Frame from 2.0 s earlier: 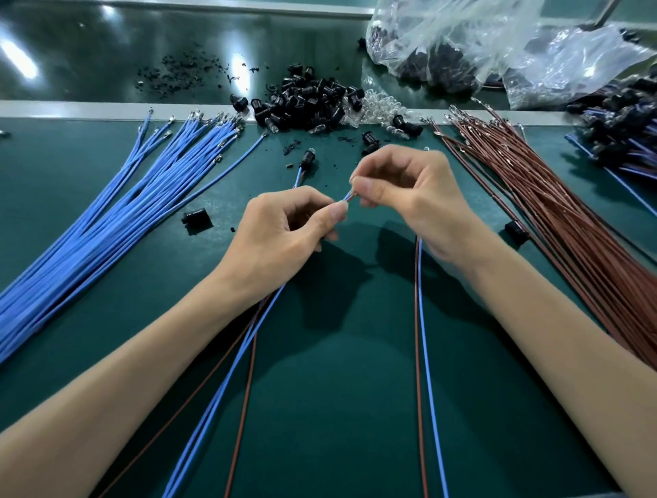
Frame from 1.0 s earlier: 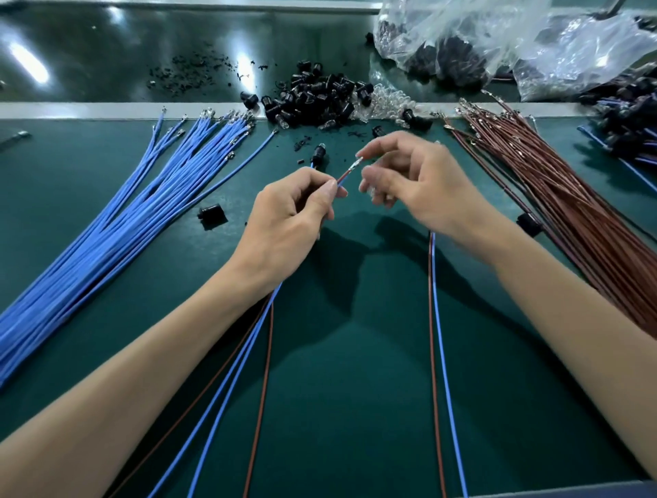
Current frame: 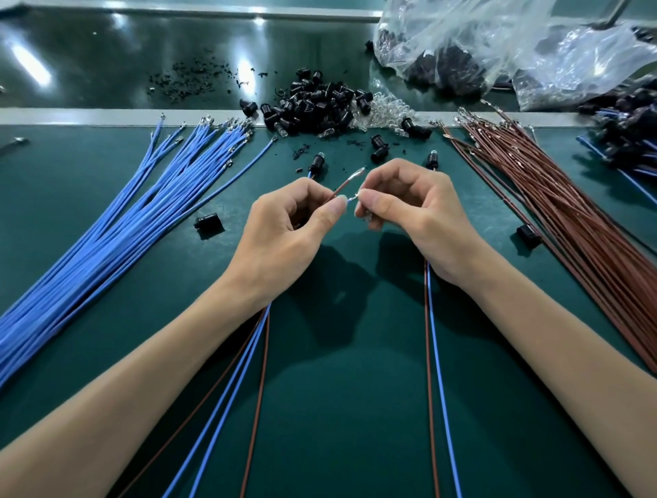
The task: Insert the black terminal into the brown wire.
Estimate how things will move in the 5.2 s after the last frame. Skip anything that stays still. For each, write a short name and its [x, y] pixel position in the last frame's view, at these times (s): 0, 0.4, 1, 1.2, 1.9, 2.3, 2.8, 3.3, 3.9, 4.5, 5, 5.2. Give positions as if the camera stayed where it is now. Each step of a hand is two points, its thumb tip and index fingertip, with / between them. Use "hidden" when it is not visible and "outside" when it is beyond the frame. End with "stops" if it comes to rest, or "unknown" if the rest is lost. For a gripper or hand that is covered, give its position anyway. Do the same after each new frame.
brown wire with metal terminal: [240, 351] [239, 352] [238, 352] [238, 352] [239, 350] [237, 347] [224, 346] [231, 347] [238, 349] stops
small transparent bulb terminal: [364, 196] [364, 195] [359, 198] [358, 199] [359, 205] [357, 201] [352, 205] [350, 204] [360, 190] [349, 208] [357, 198] [349, 204]
right hand: [358, 196]/[360, 194] [372, 187]/[365, 178] [359, 198]/[350, 191] [363, 195]/[351, 187] [356, 202]/[352, 185] [358, 194]/[352, 179] [353, 199]/[347, 191] [349, 202]/[346, 194] [359, 190]/[359, 167] [346, 205]/[346, 204] [357, 200]/[354, 184] [347, 213]/[344, 177]

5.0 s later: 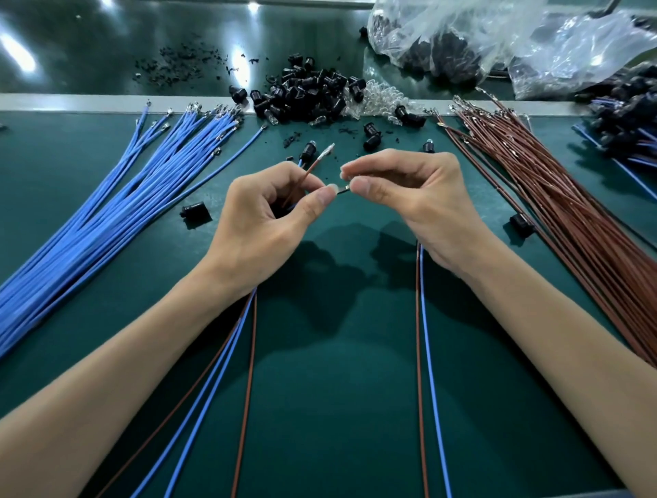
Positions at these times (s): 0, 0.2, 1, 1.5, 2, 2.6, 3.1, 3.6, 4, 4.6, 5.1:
brown wire with metal terminal: [226, 343] [225, 344] [225, 346] [225, 347] [225, 346] [225, 345] [225, 342] [225, 340] [226, 332] [219, 332] [221, 326]
small transparent bulb terminal: [348, 186] [340, 192] [342, 197] [343, 204] [341, 195] [347, 185] [344, 186] [336, 195] [343, 184] stops
left hand: [333, 189]/[328, 201] [335, 193]/[330, 204] [339, 200]/[332, 212] [340, 210]/[331, 218] [340, 198]/[333, 209] [331, 182]/[323, 201] [333, 185]/[330, 184] [307, 160]/[311, 169] [332, 180]/[335, 195] [323, 174]/[331, 184] [330, 181]/[341, 198]
right hand: [348, 189]/[345, 171] [338, 201]/[335, 164] [344, 203]/[337, 175] [345, 214]/[342, 197] [345, 193]/[333, 184] [335, 195]/[327, 159] [337, 197]/[332, 170] [334, 201]/[332, 178] [340, 189]/[348, 153] [339, 190]/[347, 158] [340, 190]/[348, 160]

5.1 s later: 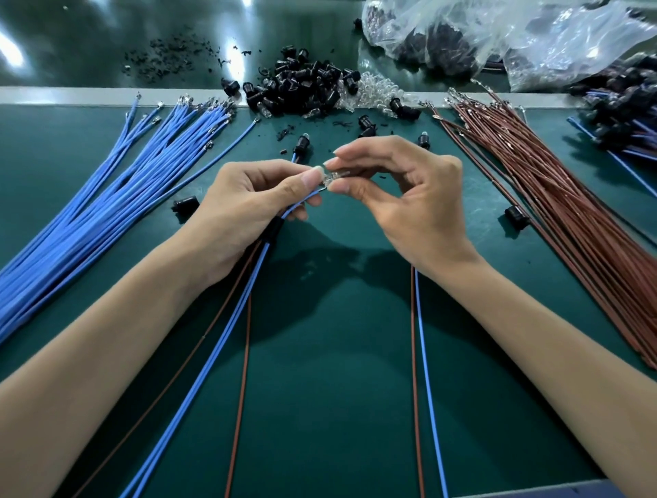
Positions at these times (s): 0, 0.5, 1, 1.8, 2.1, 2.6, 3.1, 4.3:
blue wire with metal terminal: [220, 340] [221, 340] [215, 349] [218, 349] [225, 332] [229, 338] [231, 343] [180, 343]
black plastic socket: [272, 229] [270, 234] [265, 247] [264, 256] [287, 217] [322, 190] [333, 200] hidden
small transparent bulb terminal: [332, 177] [332, 181] [329, 185] [330, 191] [354, 165] [378, 152] [342, 192] [326, 200]
left hand: [323, 172]/[334, 190] [327, 177]/[337, 195] [321, 190]/[320, 210] [328, 193]/[319, 220] [307, 169]/[332, 197] [334, 194]/[326, 224] [331, 196]/[342, 228] [323, 197]/[294, 231]
right hand: [334, 182]/[341, 152] [330, 187]/[338, 156] [326, 190]/[334, 158] [323, 200]/[322, 168] [347, 173]/[346, 140] [372, 161]/[377, 118] [339, 196]/[337, 158] [324, 206]/[332, 199]

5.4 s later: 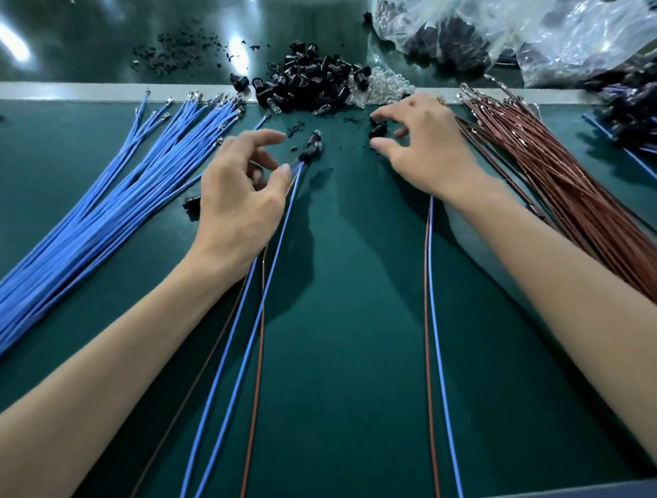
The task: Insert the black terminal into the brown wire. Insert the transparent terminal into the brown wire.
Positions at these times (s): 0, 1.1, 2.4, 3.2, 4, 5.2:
black plastic socket: [378, 130] [294, 174] [314, 168] hidden [323, 175] [324, 203]
brown wire with metal terminal: hidden hidden [530, 72] [433, 146] [435, 107] [443, 103]
left hand: [288, 162]/[289, 136] [318, 162]/[314, 170] [325, 166]/[330, 178] [380, 232]/[391, 251] [337, 180]/[341, 179] [334, 211]/[332, 202]
right hand: [371, 136]/[373, 117] [493, 150]/[512, 146] [530, 61]/[527, 57] [471, 110]/[458, 85] [398, 110]/[378, 142] [333, 165]/[340, 172]

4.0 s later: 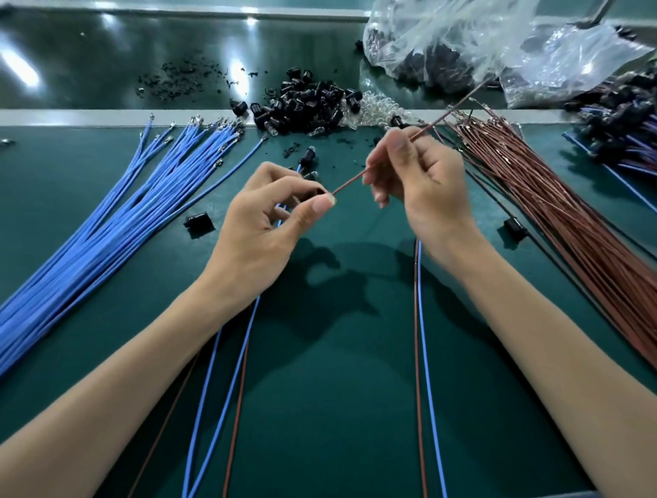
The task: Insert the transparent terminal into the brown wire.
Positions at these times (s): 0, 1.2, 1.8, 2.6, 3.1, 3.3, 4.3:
black plastic socket: [318, 194] [315, 218] [322, 210] stops
brown wire with metal terminal: [421, 131] [428, 128] [415, 115] [381, 135] [362, 175] [329, 216] [282, 289]
left hand: [332, 198]/[336, 197] [330, 227]/[328, 218] [337, 216]/[330, 211] [337, 219]/[334, 221] [341, 222]/[336, 227] [340, 223]/[337, 225] [337, 218]/[335, 218]
right hand: [387, 133]/[369, 163] [328, 184]/[334, 191] [330, 177]/[332, 190] [358, 147]/[352, 164] [376, 137]/[367, 166] [342, 163]/[332, 186] [324, 189]/[323, 198]

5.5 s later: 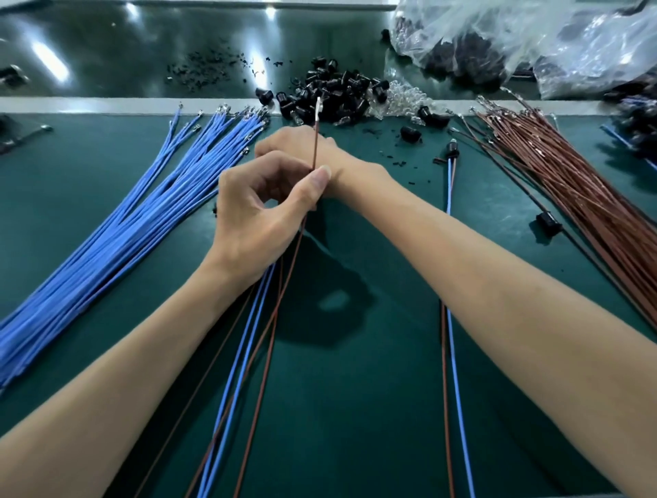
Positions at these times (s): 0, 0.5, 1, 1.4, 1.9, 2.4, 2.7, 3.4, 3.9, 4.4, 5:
black plastic socket: hidden hidden hidden [321, 186] [330, 190] [341, 195] stops
brown wire with metal terminal: [286, 282] [287, 282] [284, 284] [282, 288] [276, 288] [281, 293] [282, 294] [278, 294] stops
blue wire with metal terminal: hidden hidden hidden [311, 162] [420, 128] [487, 89] [502, 84] [512, 82] [525, 81] [514, 85] [493, 90]
left hand: [321, 161]/[321, 176] [321, 166]/[322, 178] [320, 159]/[319, 175] [334, 184]/[328, 186] [326, 166]/[319, 174] [355, 198]/[348, 198] [355, 198]/[349, 199] [362, 198]/[347, 190] stops

